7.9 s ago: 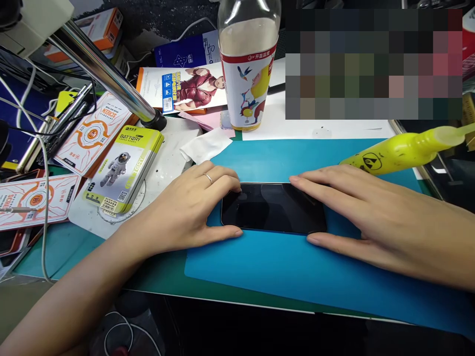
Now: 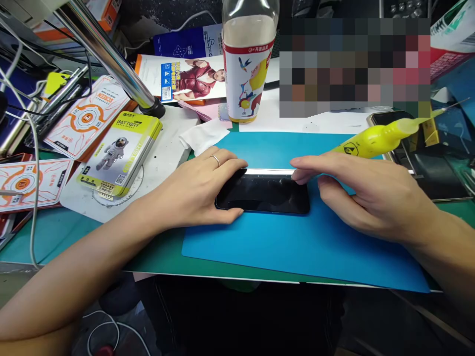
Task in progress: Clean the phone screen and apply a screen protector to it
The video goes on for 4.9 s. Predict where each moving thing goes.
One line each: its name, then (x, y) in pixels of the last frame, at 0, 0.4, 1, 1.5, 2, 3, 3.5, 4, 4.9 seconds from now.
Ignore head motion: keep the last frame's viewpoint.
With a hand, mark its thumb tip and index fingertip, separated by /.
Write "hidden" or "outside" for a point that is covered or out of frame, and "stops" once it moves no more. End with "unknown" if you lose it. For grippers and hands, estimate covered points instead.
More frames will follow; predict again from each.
white cleaning wipe: (206, 136) (206, 136) (206, 136) (212, 131) (298, 197) (256, 192) (247, 187) (240, 190) (238, 177)
left hand: (240, 204)/(245, 168) (242, 204)/(251, 169) (232, 173)/(234, 149) (204, 138)/(202, 142) (285, 188)/(295, 182) (232, 209)/(237, 171) (230, 212)/(233, 172) (228, 211)/(233, 173) (230, 214)/(227, 176)
right hand: (319, 178)/(280, 170) (306, 203)/(278, 199) (285, 230)/(268, 209) (292, 211)/(276, 196) (302, 190)/(292, 197) (300, 286)/(259, 200) (272, 261)/(244, 193) (253, 257)/(237, 198) (246, 221)/(236, 183)

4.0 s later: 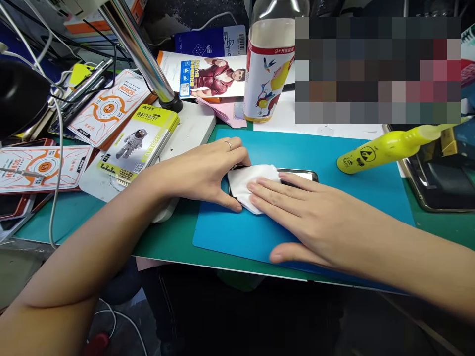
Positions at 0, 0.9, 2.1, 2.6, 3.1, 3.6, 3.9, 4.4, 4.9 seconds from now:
white cleaning wipe: (254, 187) (253, 174) (258, 179) (250, 178) (255, 179) (237, 180) (251, 183) (310, 171) (313, 167)
right hand: (265, 252)/(249, 195) (259, 217)/(249, 180) (257, 199)/(257, 188) (254, 201)/(250, 186) (257, 201)/(252, 190) (238, 257)/(234, 183) (243, 272)/(247, 190) (272, 241)/(301, 170) (289, 227)/(310, 160)

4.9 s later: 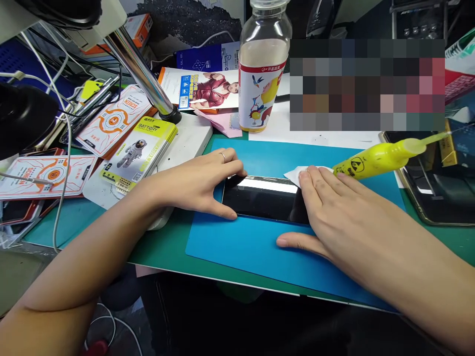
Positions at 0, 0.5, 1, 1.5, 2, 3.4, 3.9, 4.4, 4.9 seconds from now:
white cleaning wipe: (303, 177) (275, 183) (299, 215) (275, 201) (272, 193) (276, 193) (275, 192) (272, 189) (297, 205)
yellow squeeze bottle with nozzle: (376, 160) (376, 160) (376, 160) (376, 160) (376, 160) (376, 160) (414, 143) (401, 146) (401, 146)
left hand: (236, 215)/(242, 181) (235, 214)/(242, 181) (236, 216)/(242, 181) (254, 234)/(271, 174) (264, 250)/(275, 194) (272, 261)/(282, 206) (272, 261)/(275, 208) (271, 251)/(272, 204) (288, 268)/(301, 215)
right hand: (279, 238)/(303, 170) (288, 243)/(264, 191) (293, 191)/(277, 190) (288, 194)/(263, 194) (282, 162)/(262, 143) outside (365, 163)/(364, 148) (337, 226)/(323, 155) (307, 231)/(293, 182)

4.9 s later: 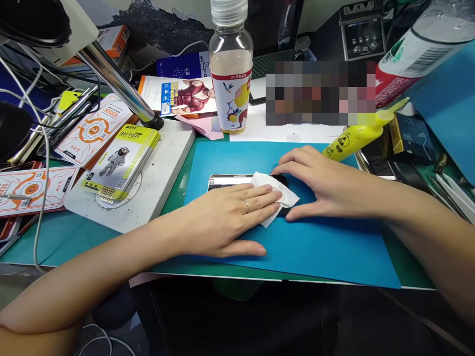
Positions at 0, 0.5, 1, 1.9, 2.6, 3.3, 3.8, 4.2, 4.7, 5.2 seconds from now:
white cleaning wipe: (274, 197) (265, 192) (275, 198) (282, 200) (275, 199) (266, 195) (213, 191) (237, 185) (263, 200) (207, 192)
left hand: (267, 254)/(279, 206) (266, 234)/(271, 195) (279, 241)/(284, 207) (273, 227)/(291, 211) (260, 218)/(284, 208) (257, 217)/(275, 200) (209, 221)/(221, 189) (254, 218)/(250, 182) (283, 235)/(280, 200) (226, 216)/(220, 186)

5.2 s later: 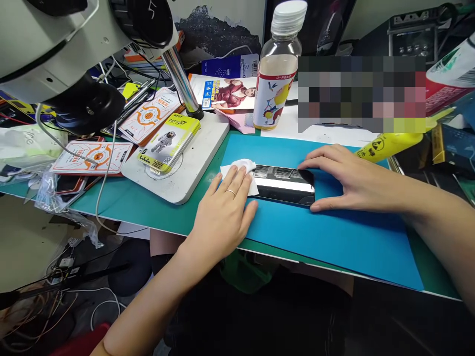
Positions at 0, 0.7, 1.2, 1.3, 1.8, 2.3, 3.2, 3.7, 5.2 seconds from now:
white cleaning wipe: (240, 177) (237, 175) (242, 174) (239, 175) (242, 174) (243, 173) (237, 177) (263, 173) (249, 180)
left hand: (256, 199)/(251, 175) (245, 193)/(250, 174) (250, 190)/(253, 172) (245, 192)/(251, 173) (249, 187)/(253, 171) (253, 186)/(256, 172) (240, 194)/(250, 179) (284, 207)/(280, 172) (283, 216)/(266, 178)
right hand: (311, 210)/(294, 170) (311, 211)/(293, 171) (311, 211)/(293, 171) (311, 211)/(293, 171) (309, 210)/(295, 171) (310, 211)/(295, 171) (308, 209)/(294, 170) (307, 208)/(295, 171) (308, 210)/(288, 156)

